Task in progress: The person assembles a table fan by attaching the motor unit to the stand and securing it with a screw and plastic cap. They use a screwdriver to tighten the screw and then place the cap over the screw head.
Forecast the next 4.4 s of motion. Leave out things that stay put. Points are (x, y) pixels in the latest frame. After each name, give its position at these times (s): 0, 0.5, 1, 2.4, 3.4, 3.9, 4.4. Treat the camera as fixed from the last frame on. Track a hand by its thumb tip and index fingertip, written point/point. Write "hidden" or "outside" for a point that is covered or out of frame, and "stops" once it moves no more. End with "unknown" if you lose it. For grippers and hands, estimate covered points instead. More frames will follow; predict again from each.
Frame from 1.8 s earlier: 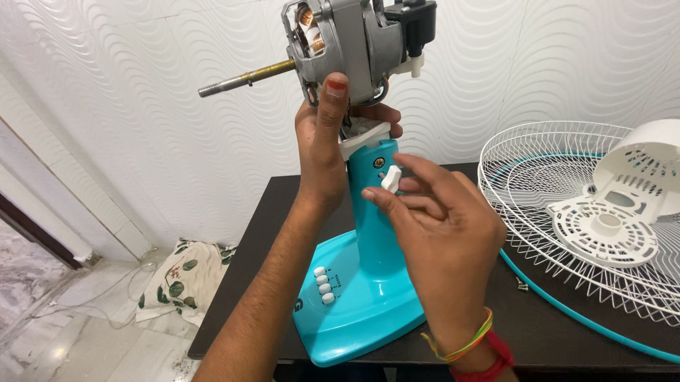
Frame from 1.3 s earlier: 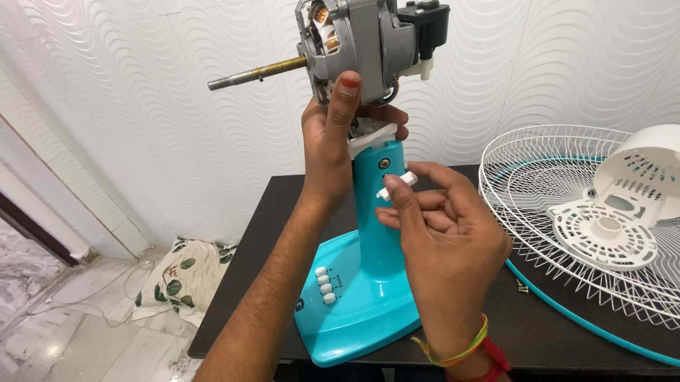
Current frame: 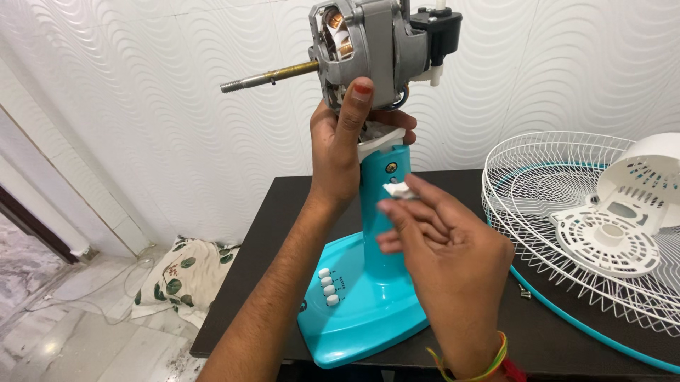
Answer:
grey metal fan motor unit: (376, 49) (373, 49) (372, 49) (367, 50) (385, 48) (381, 51) (318, 81)
left hand: (359, 98)/(390, 98) (357, 102)/(392, 99) (357, 102)/(392, 100) (355, 106)/(391, 103) (370, 89)/(391, 100) (365, 99)/(395, 103) (312, 138)/(362, 113)
right hand: (393, 206)/(408, 172) (400, 195)/(406, 180) (390, 199)/(402, 219) (388, 190)/(414, 174) (397, 194)/(406, 170) (393, 194)/(398, 186) (398, 198)/(407, 177)

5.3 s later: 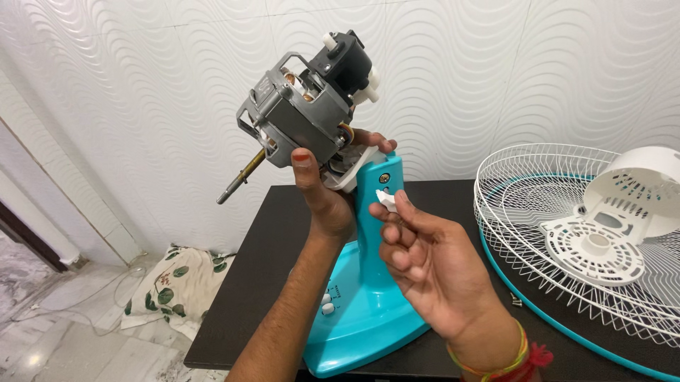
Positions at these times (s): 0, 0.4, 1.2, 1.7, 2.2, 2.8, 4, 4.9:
grey metal fan motor unit: (306, 104) (303, 107) (323, 78) (323, 46) (331, 43) (319, 44) (325, 45) (336, 43)
turquoise fan stand: (371, 284) (371, 284) (371, 284) (365, 266) (359, 266) (355, 267) (356, 270) (363, 272)
white wing knob screw: (387, 199) (392, 204) (430, 222) (399, 196) (391, 195) (385, 203) (387, 210) (382, 198)
left hand: (296, 159)/(356, 137) (291, 164)/(357, 137) (329, 115)/(361, 111) (328, 59)/(346, 84) (324, 52)/(346, 77) (306, 51)/(342, 79) (313, 56)/(347, 82) (322, 55)/(348, 80)
right hand: (403, 188)/(372, 208) (371, 215)/(407, 172) (441, 215)/(416, 220) (351, 207)/(388, 170) (341, 208)/(378, 171) (333, 222)/(373, 176) (335, 226)/(375, 180) (393, 208)/(401, 166)

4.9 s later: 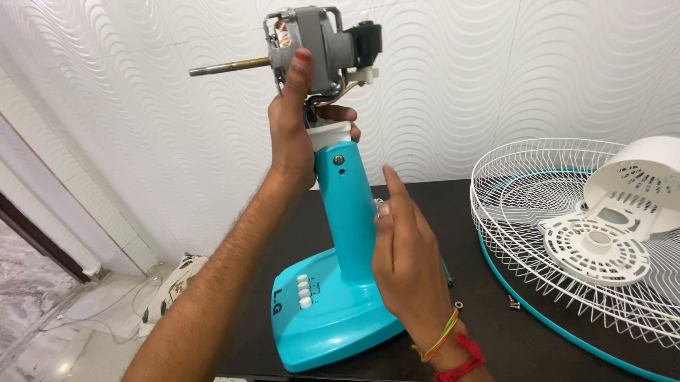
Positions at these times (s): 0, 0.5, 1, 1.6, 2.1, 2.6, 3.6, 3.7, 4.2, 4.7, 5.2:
grey metal fan motor unit: (318, 51) (301, 54) (301, 56) (299, 59) (303, 63) (311, 66) (306, 67) (311, 68) (310, 68) (328, 73) (322, 73)
turquoise fan stand: (347, 278) (343, 282) (342, 283) (336, 289) (336, 295) stops
white wing knob screw: (371, 203) (365, 195) (345, 193) (333, 185) (352, 190) (350, 199) (348, 199) (350, 207) (354, 207) (346, 216) (353, 216)
left hand: (298, 64)/(336, 86) (278, 62)/(326, 84) (278, 66)/(329, 92) (275, 77)/(334, 97) (277, 82)/(336, 104) (286, 86)/(338, 107) (283, 90)/(334, 105) (286, 91)/(339, 107) (286, 104)/(344, 111) (307, 100)/(343, 113) (300, 110)/(343, 118)
right hand: (381, 213)/(391, 170) (356, 201)/(372, 166) (343, 203)/(346, 184) (324, 196)/(333, 177) (338, 196)/(359, 182) (342, 206)/(356, 197) (341, 196)/(348, 198) (353, 194)/(377, 177) (351, 224)/(357, 232) (350, 231)/(359, 209) (355, 233)/(363, 201)

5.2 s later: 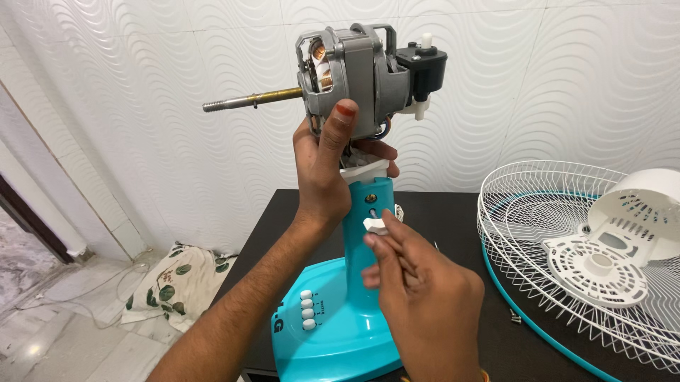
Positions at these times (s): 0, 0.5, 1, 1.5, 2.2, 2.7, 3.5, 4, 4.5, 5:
grey metal fan motor unit: (363, 82) (362, 84) (359, 88) (362, 92) (345, 99) (339, 88) (323, 87) (306, 82) (302, 80) (295, 81)
turquoise fan stand: (358, 303) (358, 303) (358, 303) (358, 303) (365, 303) (357, 294) (352, 279) (351, 266) (351, 255) (345, 248)
white wing knob screw: (375, 225) (370, 225) (370, 230) (418, 242) hidden hidden hidden hidden hidden (322, 292)
left hand: (345, 119)/(373, 126) (344, 120)/(373, 126) (341, 118)/(371, 126) (342, 131)/(379, 134) (309, 133)/(375, 141) (286, 98)/(352, 107) (257, 73)/(372, 101) (261, 77)/(364, 102) (278, 78)/(367, 99) (286, 91)/(353, 98)
right hand: (377, 242)/(385, 210) (374, 236)/(380, 212) (374, 209)/(370, 249) (438, 236)/(419, 249) (352, 272)/(365, 239) (333, 255)/(363, 243) (329, 285)/(360, 234) (313, 276)/(338, 235) (311, 277)/(330, 235) (319, 293)/(313, 265)

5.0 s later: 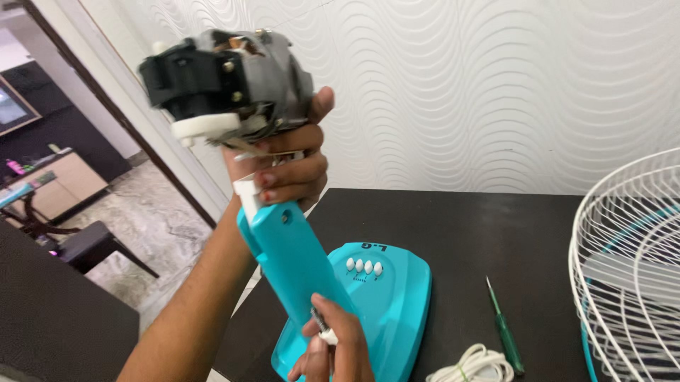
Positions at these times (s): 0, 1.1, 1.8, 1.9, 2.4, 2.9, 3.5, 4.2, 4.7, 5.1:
grey metal fan motor unit: (232, 89) (225, 100) (260, 105) (266, 104) (291, 107) (302, 107) (306, 108) (298, 109) (306, 110) (320, 109)
turquoise fan stand: (329, 302) (309, 311) (319, 308) (319, 307) (320, 303) (323, 302) (325, 301) (308, 296) (319, 303) (315, 314)
white wing knob screw: (326, 332) (295, 376) (323, 362) (323, 360) (323, 359) (326, 357) (328, 353) (423, 241) (397, 208) (408, 178)
left hand: (228, 103)/(324, 102) (226, 113)/(320, 114) (243, 114)/(330, 123) (233, 113)/(331, 125) (230, 107)/(343, 135) (243, 115)/(350, 133) (244, 147)/(344, 165) (308, 225)/(253, 196) (315, 230)/(282, 219) (308, 232)/(284, 217)
right hand: (322, 333)/(320, 297) outside/(287, 379) (304, 369)/(309, 360) (301, 367)/(306, 359) (304, 362)/(311, 348) (307, 362)/(315, 346) (309, 358)/(315, 341) (415, 247)/(412, 235) (376, 210)/(386, 195) (388, 185)/(398, 168)

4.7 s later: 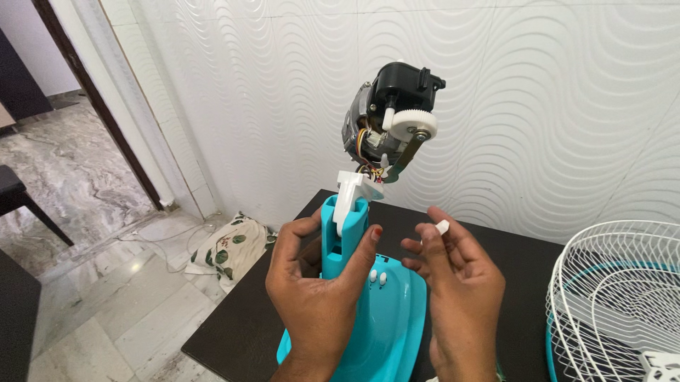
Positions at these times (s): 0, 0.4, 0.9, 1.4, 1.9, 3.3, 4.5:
grey metal fan motor unit: (391, 119) (401, 121) (414, 123) (432, 120) (426, 121) (421, 114) (426, 115)
turquoise fan stand: (359, 306) (350, 316) (347, 323) (350, 330) (348, 331) (344, 309) (344, 308)
white wing knob screw: (439, 229) (459, 204) (463, 286) (450, 343) (449, 341) (449, 341) hidden
small metal nut: hidden hidden outside outside outside (355, 213) (359, 213)
left hand: (371, 234)/(339, 216) (361, 235)/(335, 214) (354, 232)/(336, 212) (365, 236)/(340, 210) (361, 236)/(332, 200) (346, 243)/(333, 207) (347, 244)/(334, 211)
right hand: (427, 228)/(430, 215) (447, 207)/(451, 192) (460, 291)/(461, 276) (457, 355)/(451, 331) outside (364, 222)/(366, 207) (371, 225)/(371, 207)

